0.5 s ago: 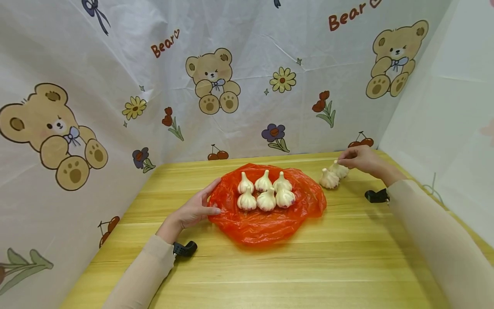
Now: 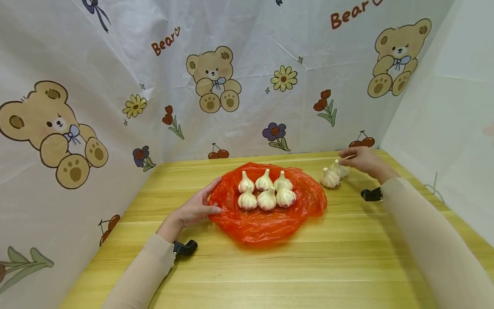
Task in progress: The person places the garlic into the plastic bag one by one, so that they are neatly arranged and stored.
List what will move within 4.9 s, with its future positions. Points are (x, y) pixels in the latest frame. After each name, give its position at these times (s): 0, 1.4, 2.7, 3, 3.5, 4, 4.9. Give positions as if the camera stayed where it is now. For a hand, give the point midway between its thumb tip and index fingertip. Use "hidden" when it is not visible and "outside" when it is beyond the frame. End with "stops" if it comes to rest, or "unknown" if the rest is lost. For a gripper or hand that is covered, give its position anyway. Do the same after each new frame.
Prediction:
white garlic bulb: (341, 170) (341, 167) (335, 158) (323, 161) (308, 166) (293, 175) (269, 192)
right hand: (343, 159) (341, 167) (333, 157) (321, 161) (306, 167) (293, 177) (270, 193)

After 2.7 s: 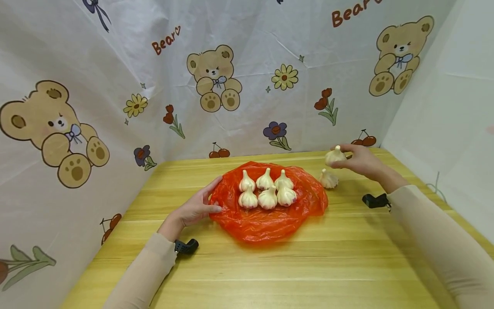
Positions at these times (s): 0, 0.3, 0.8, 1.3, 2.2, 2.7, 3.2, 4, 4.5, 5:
white garlic bulb: (336, 157) (324, 160) (308, 165) (293, 174) (269, 192) (257, 196) (249, 207) (248, 213) stops
right hand: (334, 156) (322, 160) (307, 166) (293, 176) (271, 192) (260, 198) (249, 208) (251, 214) (254, 210) (259, 202)

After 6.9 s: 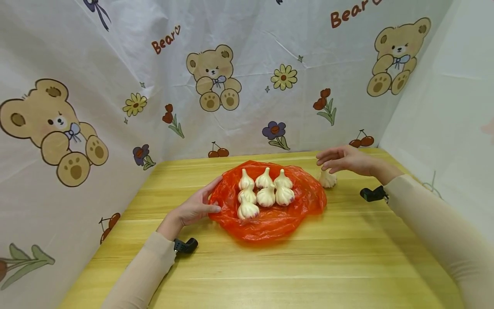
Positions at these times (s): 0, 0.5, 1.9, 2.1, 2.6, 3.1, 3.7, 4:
white garlic bulb: (328, 179) (328, 179) (328, 177) (328, 178) (327, 174) (327, 167) (315, 171) (310, 172)
right hand: (324, 163) (329, 160) (326, 179) (326, 179) (326, 177) (326, 170) (316, 175) (310, 177)

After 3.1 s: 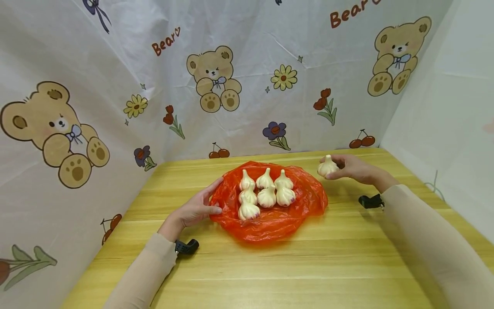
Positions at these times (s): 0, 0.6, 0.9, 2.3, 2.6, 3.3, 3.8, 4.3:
white garlic bulb: (327, 167) (315, 171) (310, 173) (279, 190) (275, 195) (272, 207) stops
right hand: (327, 170) (316, 176) (310, 178) (280, 194) (277, 199) (275, 211) (276, 218) (276, 213)

